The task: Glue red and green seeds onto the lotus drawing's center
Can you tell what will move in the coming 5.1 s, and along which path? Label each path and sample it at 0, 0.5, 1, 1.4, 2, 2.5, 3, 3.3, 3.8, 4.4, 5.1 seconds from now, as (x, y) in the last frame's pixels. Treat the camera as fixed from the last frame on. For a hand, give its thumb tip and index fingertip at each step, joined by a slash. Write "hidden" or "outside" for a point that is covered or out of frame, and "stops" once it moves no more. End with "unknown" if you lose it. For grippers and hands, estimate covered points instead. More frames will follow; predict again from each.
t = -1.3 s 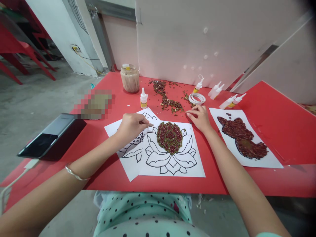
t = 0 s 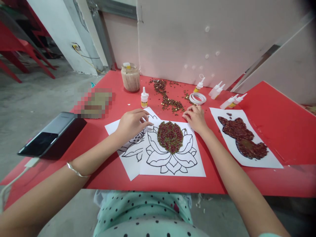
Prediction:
left hand: (153, 123)/(147, 123) (153, 124)/(147, 124) (154, 124)/(148, 125) (154, 123)/(149, 124) (154, 123)/(144, 126) stops
right hand: (183, 114)/(183, 117) (188, 120)/(188, 121) (188, 122)/(188, 123) (187, 122)/(187, 124) (186, 125)/(184, 128) (185, 127)/(183, 129) (183, 127)/(181, 128) (184, 128)/(181, 129) (185, 128)/(183, 130) (186, 129)/(183, 131) (194, 116)/(191, 115)

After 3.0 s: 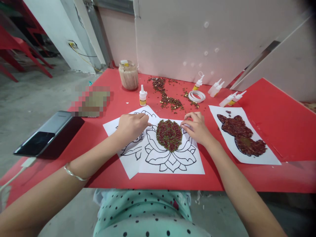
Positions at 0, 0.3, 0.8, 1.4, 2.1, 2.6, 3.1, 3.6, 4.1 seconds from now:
right hand: (182, 125)/(180, 127) (182, 126)/(180, 128) (183, 127)/(181, 128) (185, 127)/(182, 129) (193, 114)/(190, 113) (186, 112)/(185, 112) (186, 119)/(184, 120) (184, 124)/(182, 128) (183, 124)/(180, 129)

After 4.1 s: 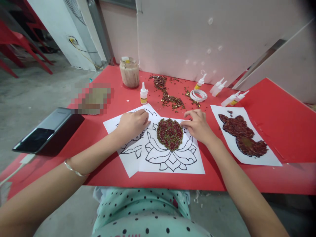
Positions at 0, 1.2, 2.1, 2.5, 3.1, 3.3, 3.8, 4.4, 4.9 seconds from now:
left hand: (148, 120)/(143, 121) (148, 121)/(143, 121) (149, 121)/(143, 122) (149, 121)/(143, 123) (149, 122)/(143, 122) (149, 122)/(143, 122) (148, 123)/(144, 124) (145, 126)/(145, 128) (146, 126)/(145, 128)
right hand: (184, 123)/(181, 128) (186, 124)/(183, 128) (202, 115)/(201, 114) (196, 117)/(194, 115) (183, 127)/(181, 119) (184, 127)/(181, 120) (184, 127)/(179, 122) (188, 129)/(182, 123) (185, 130)/(182, 123)

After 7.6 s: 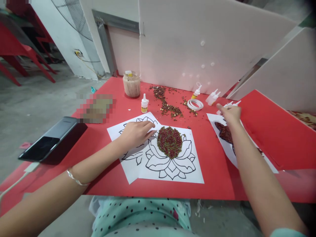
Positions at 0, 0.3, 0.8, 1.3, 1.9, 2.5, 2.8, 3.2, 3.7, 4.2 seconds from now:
small white glue bottle with yellow label: (145, 105) (145, 105) (156, 101) (186, 117) (192, 121) (191, 122) (190, 122) (191, 122) (193, 123) (195, 124)
left hand: (155, 130)/(152, 128) (142, 116)/(137, 107) (162, 106)/(157, 111) (189, 123)/(187, 116) (197, 124)/(195, 119) (195, 126)/(192, 121) (194, 126)/(191, 122) (195, 127)/(191, 122) (194, 127)/(194, 123) (196, 126)/(199, 124)

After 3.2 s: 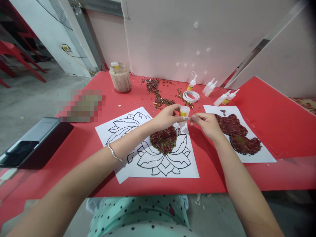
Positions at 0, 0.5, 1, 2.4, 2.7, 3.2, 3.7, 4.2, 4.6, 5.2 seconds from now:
small white glue bottle with yellow label: (184, 115) (186, 117) (188, 117) (194, 114) (196, 116) (193, 115) (195, 116) (194, 117) (191, 112) (190, 114)
left hand: (189, 120)/(184, 116) (188, 121)/(187, 116) (189, 119)/(193, 117) (192, 124)/(192, 123) (194, 125)/(193, 125) (192, 126)/(194, 130) (193, 125)/(197, 127) (191, 125)/(189, 129) (188, 120)/(185, 125) (196, 124)/(193, 116)
right hand: (189, 117)/(190, 124) (186, 123)/(184, 117) (185, 123)/(182, 117) (199, 113)/(189, 106) (198, 115)/(193, 111) (201, 111)/(189, 109) (200, 114)/(188, 108) (192, 114)/(191, 114) (188, 115)/(187, 107) (185, 117)/(187, 113)

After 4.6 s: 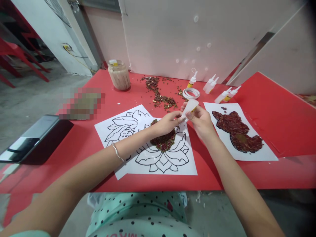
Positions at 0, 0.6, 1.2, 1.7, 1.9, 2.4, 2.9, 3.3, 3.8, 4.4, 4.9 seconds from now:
small white glue bottle with yellow label: (189, 109) (187, 111) (187, 111) (192, 112) (194, 113) (192, 114) (195, 114) (192, 125) (193, 125) (194, 122) (200, 123)
left hand: (186, 118)/(183, 122) (193, 122)/(191, 113) (192, 117)/(187, 114) (191, 120)/(188, 118) (189, 121)/(186, 120) (170, 120)/(164, 117) (157, 118)/(162, 117) (174, 136)/(175, 120) (176, 138)/(176, 117) (183, 138)/(176, 114) (186, 132)/(174, 109)
right hand: (186, 112)/(185, 104) (183, 114)/(185, 111) (182, 113)/(185, 110) (192, 114)/(189, 106) (194, 113)/(194, 107) (191, 113)/(187, 107) (188, 113)/(191, 109) (172, 131)/(178, 122) (173, 132)/(184, 126) (178, 128)/(189, 123) (183, 123)/(195, 122)

